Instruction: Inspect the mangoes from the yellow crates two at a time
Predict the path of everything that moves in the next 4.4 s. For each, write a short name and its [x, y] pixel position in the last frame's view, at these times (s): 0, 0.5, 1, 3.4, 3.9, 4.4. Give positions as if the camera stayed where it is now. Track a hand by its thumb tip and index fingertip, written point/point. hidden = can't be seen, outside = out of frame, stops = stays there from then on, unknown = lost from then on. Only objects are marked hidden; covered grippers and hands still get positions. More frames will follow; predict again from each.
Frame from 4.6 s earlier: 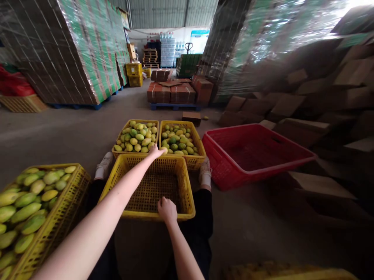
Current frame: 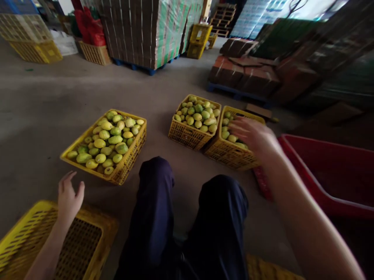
yellow crate full of mangoes: [106, 145] [108, 148] [110, 150] [135, 145] [175, 165] [205, 173]
right hand: [241, 120]/[224, 121] [236, 143]/[225, 144] [144, 118]/[146, 119] [169, 152]/[170, 151] [220, 174]/[219, 174] [256, 184]/[255, 185]

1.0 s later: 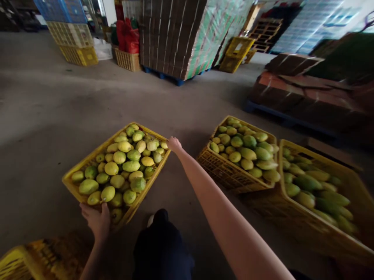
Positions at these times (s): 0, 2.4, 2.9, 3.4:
yellow crate full of mangoes: [119, 171] [151, 178] [201, 217] [246, 241]
right hand: [167, 140]/[169, 140] [197, 200]/[198, 199] [285, 268]/[283, 267] outside

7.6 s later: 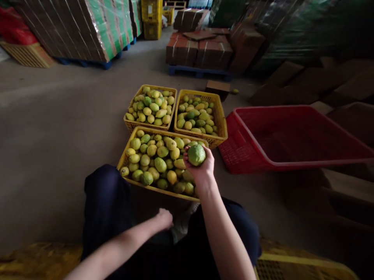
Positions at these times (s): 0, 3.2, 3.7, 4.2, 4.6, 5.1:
dark green mango: [196, 155] hidden [167, 152] [164, 154] [156, 162] [160, 152]
small yellow mango: hidden [146, 147] [142, 144] [140, 153] [140, 158] [146, 148]
left hand: [184, 226]/[179, 223] [143, 140]/[148, 141] [140, 140]/[147, 136] [139, 139]/[143, 147] [139, 143]/[142, 152] [142, 136]/[150, 136]

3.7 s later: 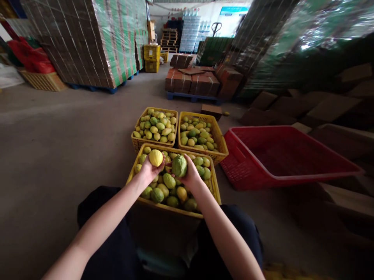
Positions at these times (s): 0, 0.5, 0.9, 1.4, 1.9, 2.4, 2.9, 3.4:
dark green mango: [179, 166] [180, 167] [176, 174] [174, 166] [172, 164] [176, 164] [171, 167] [177, 164]
small yellow mango: [155, 158] [159, 165] [160, 171] [161, 161] [158, 160] [155, 160] [157, 162] [158, 157]
left hand: [153, 154]/[160, 151] [157, 153]/[163, 160] [158, 157]/[162, 165] [157, 150]/[165, 150] [155, 155]/[160, 152] [155, 148]/[158, 150] [154, 150]/[158, 154] [154, 150]/[160, 148]
right hand: [183, 156]/[176, 157] [183, 155]/[181, 160] [177, 169]/[177, 173] [180, 156]/[173, 157] [176, 158]/[171, 156] [180, 149]/[174, 155] [174, 153]/[172, 158] [178, 153]/[177, 156]

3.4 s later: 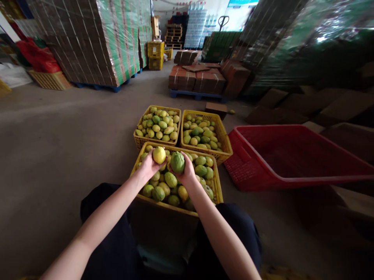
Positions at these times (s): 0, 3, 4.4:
dark green mango: [178, 163] [195, 160] hidden
left hand: [156, 148]/[161, 147] [158, 148]/[153, 139] [159, 184]/[160, 174]
right hand: [179, 152]/[178, 155] [199, 151]/[196, 154] [202, 159]/[201, 160]

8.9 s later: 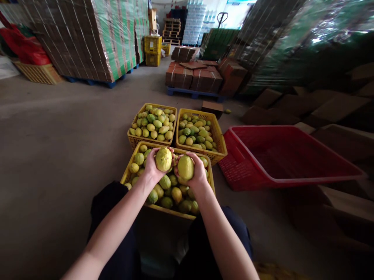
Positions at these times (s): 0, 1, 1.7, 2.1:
yellow-green mango: [186, 167] [184, 159] [182, 172] [182, 159]
left hand: [162, 147]/[168, 145] [162, 141]/[172, 141] [163, 147]/[169, 157] [161, 144]/[165, 138]
right hand: [186, 151]/[181, 155] [190, 150]/[184, 142] [164, 178]/[175, 161] [189, 153]/[184, 148]

